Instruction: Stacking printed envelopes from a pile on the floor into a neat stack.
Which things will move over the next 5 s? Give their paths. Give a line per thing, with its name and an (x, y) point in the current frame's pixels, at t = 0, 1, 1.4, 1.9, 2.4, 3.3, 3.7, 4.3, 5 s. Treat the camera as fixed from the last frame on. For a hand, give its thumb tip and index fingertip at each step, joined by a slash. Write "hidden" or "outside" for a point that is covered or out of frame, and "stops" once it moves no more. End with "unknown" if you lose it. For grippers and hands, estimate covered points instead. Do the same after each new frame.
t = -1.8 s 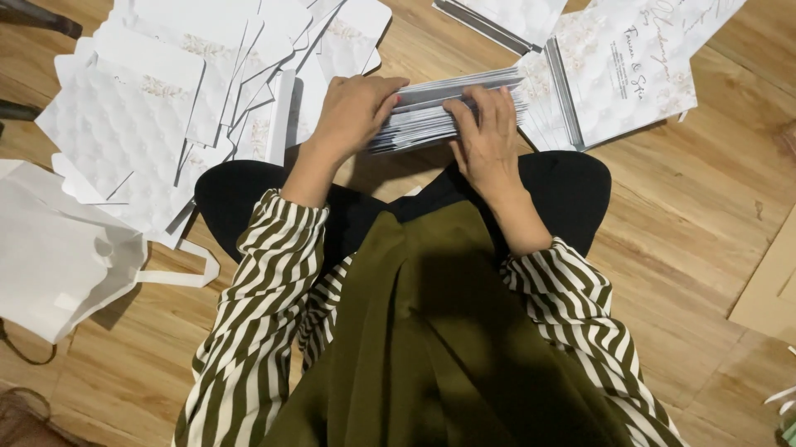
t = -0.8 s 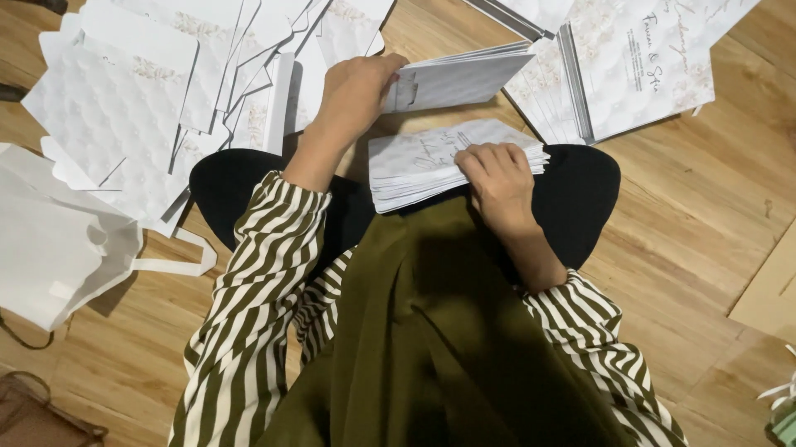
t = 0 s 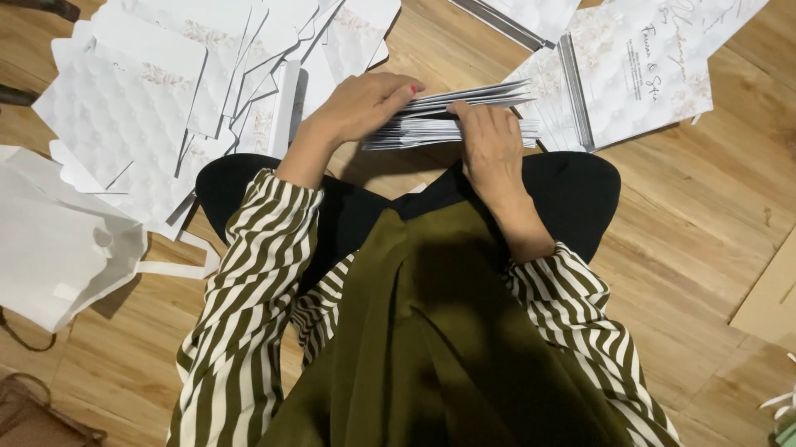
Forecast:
thick stack of printed white envelopes: (445, 132) (457, 155) (463, 119) (453, 127) (447, 111) (463, 107) (460, 107) (457, 121) (460, 116)
thin bunch of printed white envelopes: (453, 98) (428, 27) hidden hidden hidden hidden hidden hidden hidden
left hand: (411, 97)/(417, 90) (390, 16)/(388, 9) (450, 121)/(437, 101) (424, 152)/(443, 75) (435, 154)/(438, 66) (419, 102)/(434, 79) (416, 101)/(432, 76) (415, 95)/(429, 69) (415, 99)/(431, 77)
right hand: (462, 125)/(453, 100) (479, 174)/(472, 156) (462, 135)/(461, 108) (467, 152)/(473, 81) (452, 151)/(464, 83) (452, 138)/(453, 111) (454, 145)/(451, 105) (446, 173)/(446, 164) (460, 142)/(458, 137)

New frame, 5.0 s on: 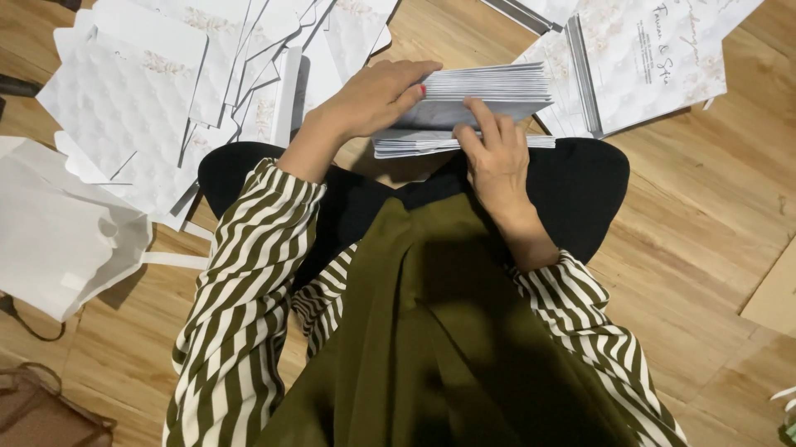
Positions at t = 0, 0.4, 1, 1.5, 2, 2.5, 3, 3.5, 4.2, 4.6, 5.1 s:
thick stack of printed white envelopes: (463, 107) (464, 112) (464, 128) (463, 111) (467, 103) (467, 107) (464, 108) (462, 129) (455, 114) (461, 112) (462, 117)
left hand: (416, 90)/(433, 65) (419, 106)/(435, 70) (402, 102)/(435, 75) (402, 117)/(438, 80) (422, 116)/(436, 76) (412, 116)/(434, 78) (417, 131)/(434, 79) (416, 102)/(428, 73) (432, 151)/(430, 87) (443, 136)/(433, 70) (411, 109)/(439, 73)
right hand: (463, 135)/(461, 129) (462, 145)/(459, 141) (485, 157)/(478, 155) (453, 130)/(448, 121) (458, 137)/(453, 115) (460, 142)/(457, 117) (459, 142)/(453, 125) (469, 198)/(467, 196) (453, 138)/(463, 87) (442, 142)/(450, 113) (451, 152)/(448, 144)

